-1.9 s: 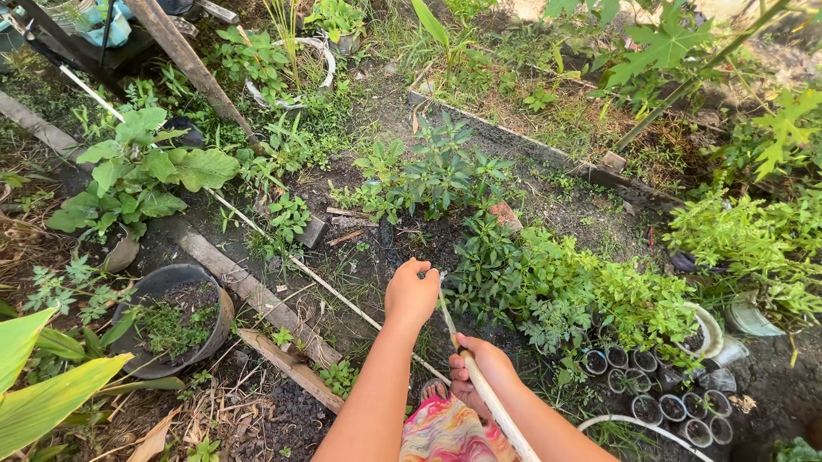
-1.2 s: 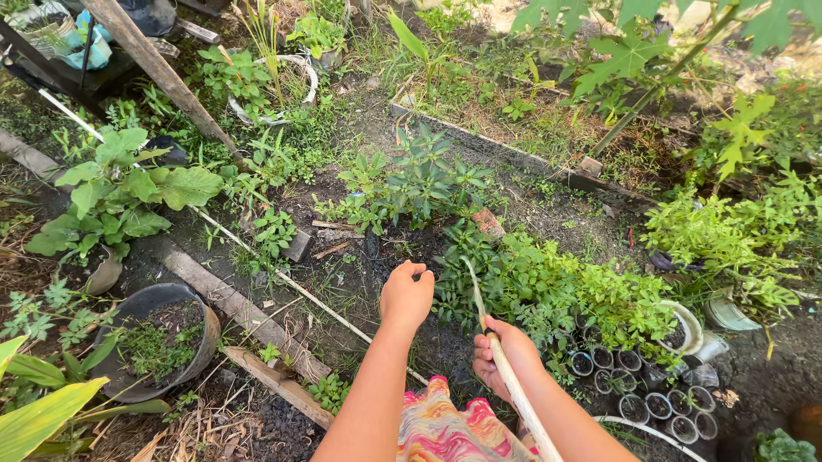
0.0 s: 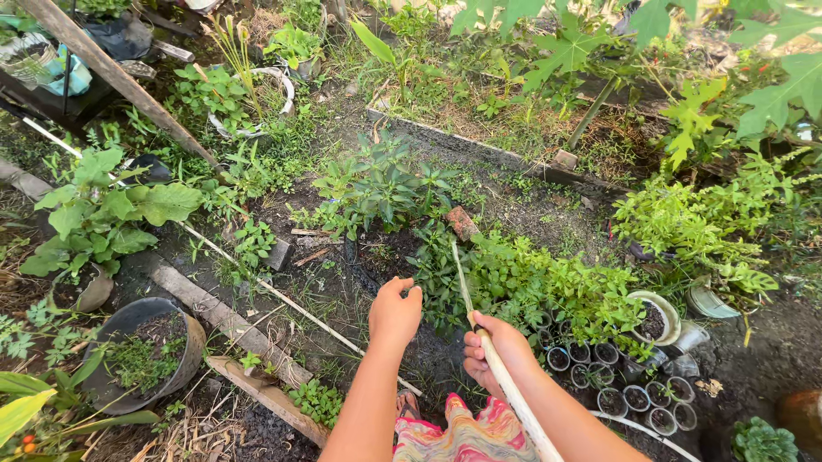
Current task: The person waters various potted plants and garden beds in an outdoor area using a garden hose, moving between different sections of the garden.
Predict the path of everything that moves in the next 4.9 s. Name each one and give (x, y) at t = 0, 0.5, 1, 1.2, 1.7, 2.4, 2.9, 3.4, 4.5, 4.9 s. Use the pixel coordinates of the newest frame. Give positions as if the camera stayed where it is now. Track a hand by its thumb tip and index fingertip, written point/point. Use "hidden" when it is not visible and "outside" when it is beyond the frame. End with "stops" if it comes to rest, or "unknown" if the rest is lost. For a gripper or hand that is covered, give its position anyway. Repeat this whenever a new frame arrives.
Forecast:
white garden hose: (514, 395) (550, 400) (582, 410) (594, 423) (605, 447) (593, 443) (587, 435) (587, 441) (585, 460) outside
small black hose nozzle: (405, 293) (426, 296) (444, 297) (454, 297) (481, 301) (477, 300) (479, 289) (477, 294) (482, 301) (503, 298)
left hand: (415, 289)/(409, 281) (439, 292)/(429, 284) (457, 294)/(447, 286) (466, 298)/(457, 290) (495, 301)/(487, 292) (490, 299)/(482, 291) (492, 290)/(482, 282) (490, 295)/(481, 286) (495, 301)/(487, 293) (516, 300)/(506, 291)
right hand: (477, 313)/(477, 324) (500, 310)/(501, 322) (530, 312)/(533, 326) (543, 322)/(544, 335) (568, 350)/(566, 362) (554, 347)/(551, 357) (541, 339)/(539, 346) (541, 346)/(538, 352) (539, 366)/(538, 374) (576, 370)/(573, 376)

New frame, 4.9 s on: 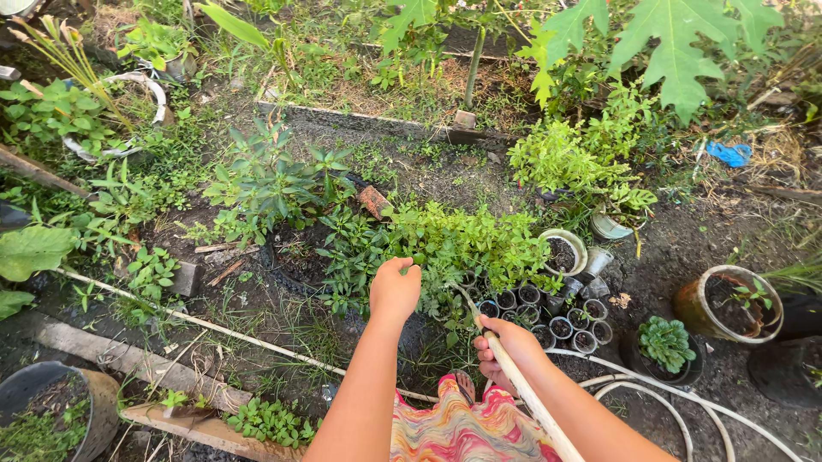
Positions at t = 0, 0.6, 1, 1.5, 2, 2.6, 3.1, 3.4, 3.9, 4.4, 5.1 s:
white garden hose: (528, 395) (528, 403) (531, 402) (521, 411) (543, 401) (545, 400) (567, 385) (568, 381) (561, 378) (542, 364) (534, 360)
small black hose nozzle: (405, 269) (427, 267) (426, 268) (426, 268) (429, 266) (434, 264) (439, 253) (436, 252) (423, 254) (404, 258) (390, 261)
left hand: (415, 268)/(407, 261) (436, 267)/(431, 260) (436, 267)/(430, 261) (435, 268)/(429, 262) (439, 266)/(434, 259) (444, 263)/(438, 257) (449, 254)/(444, 249) (446, 252)/(440, 246) (433, 254)/(427, 246) (413, 257)/(408, 252) (400, 260)/(394, 253)
right hand: (483, 318)/(482, 325) (487, 324)/(484, 331) (490, 324)/(489, 334) (476, 340)/(482, 359) (502, 319)/(500, 332) (505, 318)/(506, 337) (533, 291)/(535, 312) (533, 283)/(533, 301) (522, 279)/(520, 294) (497, 271)/(498, 287) (485, 269)/(486, 284)

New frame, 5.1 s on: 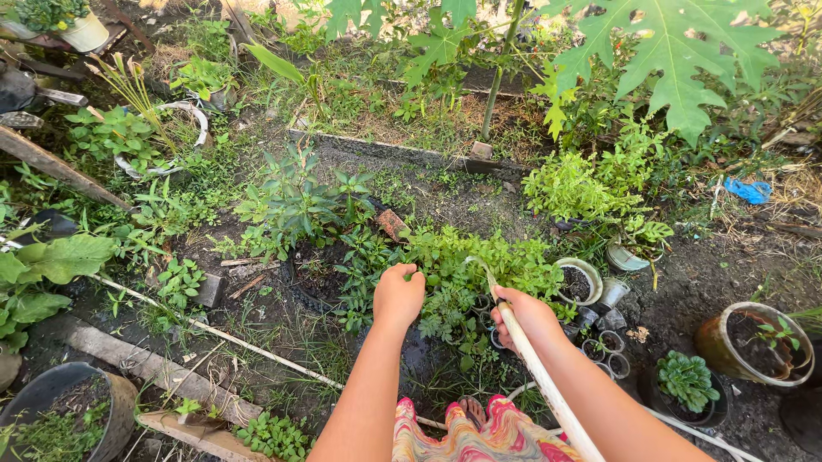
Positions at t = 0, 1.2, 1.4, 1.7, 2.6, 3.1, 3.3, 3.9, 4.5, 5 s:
white garden hose: (545, 381) (508, 377) (504, 380) (489, 378) (406, 375) (351, 352) (317, 354) (252, 347) (304, 287) (340, 262)
small black hose nozzle: (407, 276) (373, 287) (365, 291) (348, 297) (295, 328) (260, 313) (243, 311) (183, 326) (231, 265) (275, 209)
left hand: (417, 275)/(412, 269) (381, 284)/(377, 278) (373, 288)/(369, 282) (356, 293)/(352, 288) (301, 324)/(295, 319) (265, 308)/(260, 303) (247, 308)/(245, 304) (185, 322)/(184, 317) (235, 261)/(234, 256) (280, 205)/(279, 200)
right hand: (499, 289)/(499, 304) (452, 301)/(454, 312) (446, 305)/(448, 318) (428, 308)/(431, 320) (354, 319)/(351, 330) (306, 305)/(305, 318) (275, 311)/(277, 325) (202, 307)/(199, 318) (268, 226)/(264, 234) (311, 197)/(308, 203)

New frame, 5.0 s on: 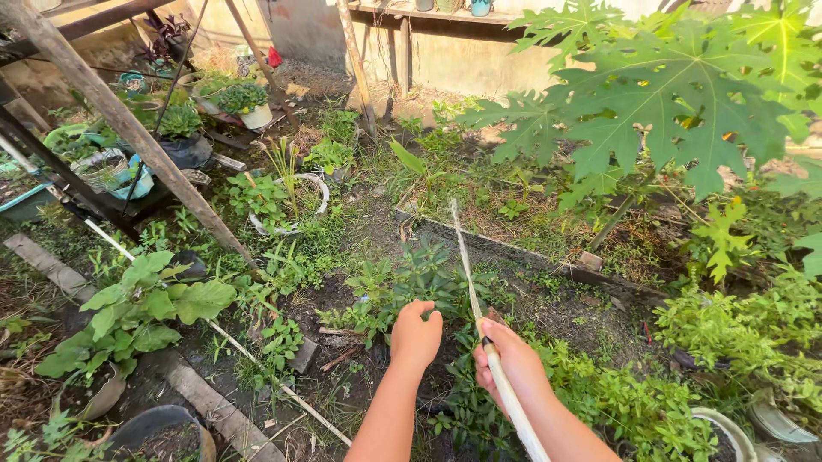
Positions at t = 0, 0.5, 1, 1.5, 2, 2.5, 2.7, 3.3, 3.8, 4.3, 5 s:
white garden hose: (511, 400) (540, 403) (573, 428) (551, 429) (576, 432) (592, 448) (600, 459) outside outside outside outside
small black hose nozzle: (426, 314) (462, 312) (504, 310) hidden hidden hidden hidden hidden hidden hidden hidden
left hand: (435, 313)/(429, 305) (512, 310)/(507, 319) (523, 318)/(509, 302) (529, 320)/(502, 285) (536, 325)/(512, 290) (543, 330)/(509, 280) (520, 312)/(483, 267) (509, 310)/(474, 267) (509, 312)/(476, 270) (507, 313)/(476, 273) (507, 319)/(478, 279)
right hand: (488, 323)/(480, 326) (519, 315)/(506, 319) (544, 312)/(534, 314) (531, 332)/(520, 339) (556, 328)/(543, 328) (568, 325)/(558, 329) (573, 323)/(564, 328) (568, 326)/(560, 330) (565, 326)/(557, 332) (564, 327)/(556, 334) (572, 329)/(564, 336)

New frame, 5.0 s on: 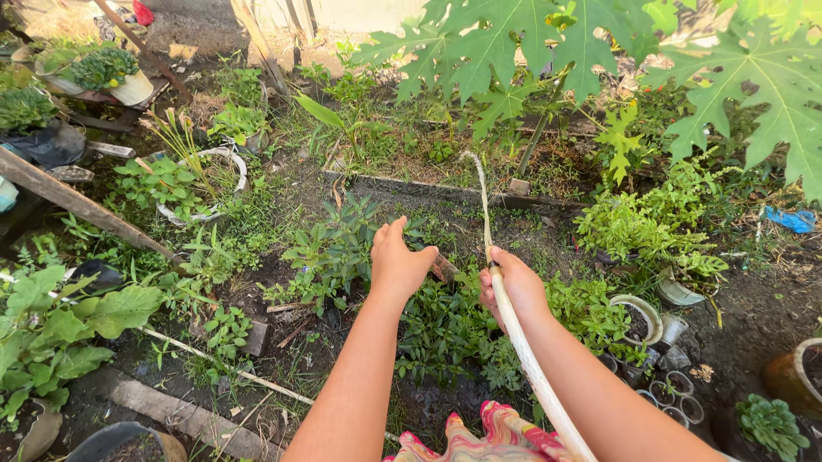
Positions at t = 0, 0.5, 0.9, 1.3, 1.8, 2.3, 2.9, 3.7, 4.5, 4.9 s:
white garden hose: (533, 368) (533, 357) (550, 356) (582, 363) (592, 363) (634, 351) (686, 359) (729, 374) (615, 346) (620, 395)
left hand: (434, 252)/(400, 218) (449, 252)/(416, 218) (474, 251)/(444, 216) (516, 248)/(490, 214) (554, 251)/(529, 216) (566, 240)/(537, 191) (634, 247)/(629, 202) (686, 273)/(685, 230) (590, 259)/(574, 226) (596, 286)/(584, 250)
right hand: (494, 248)/(488, 256) (509, 257)/(503, 264) (531, 259)/(525, 268) (573, 263)/(565, 269) (591, 270)/(582, 276) (644, 263)/(634, 267) (708, 278)/(696, 283) (769, 298)/(751, 297) (621, 279)/(609, 281) (634, 327)/(625, 330)

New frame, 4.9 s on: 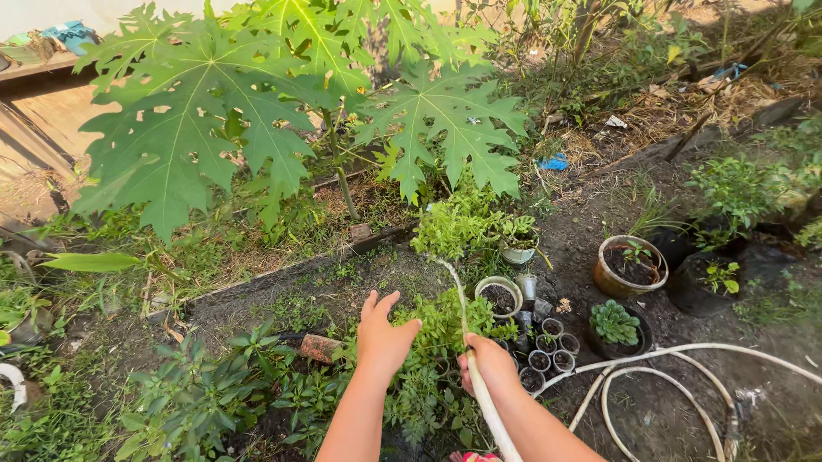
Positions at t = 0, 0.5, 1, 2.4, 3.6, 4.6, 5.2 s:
white garden hose: (489, 407) (488, 434) outside outside outside outside outside
small black hose nozzle: hidden hidden (283, 374) outside outside outside outside
left hand: (417, 325)/(394, 294) (407, 337)/(386, 306) (295, 374)/(284, 356) outside outside outside outside
right hand: (471, 336)/(467, 342) (465, 344)/(461, 351) (385, 369)/(383, 378) outside outside outside outside

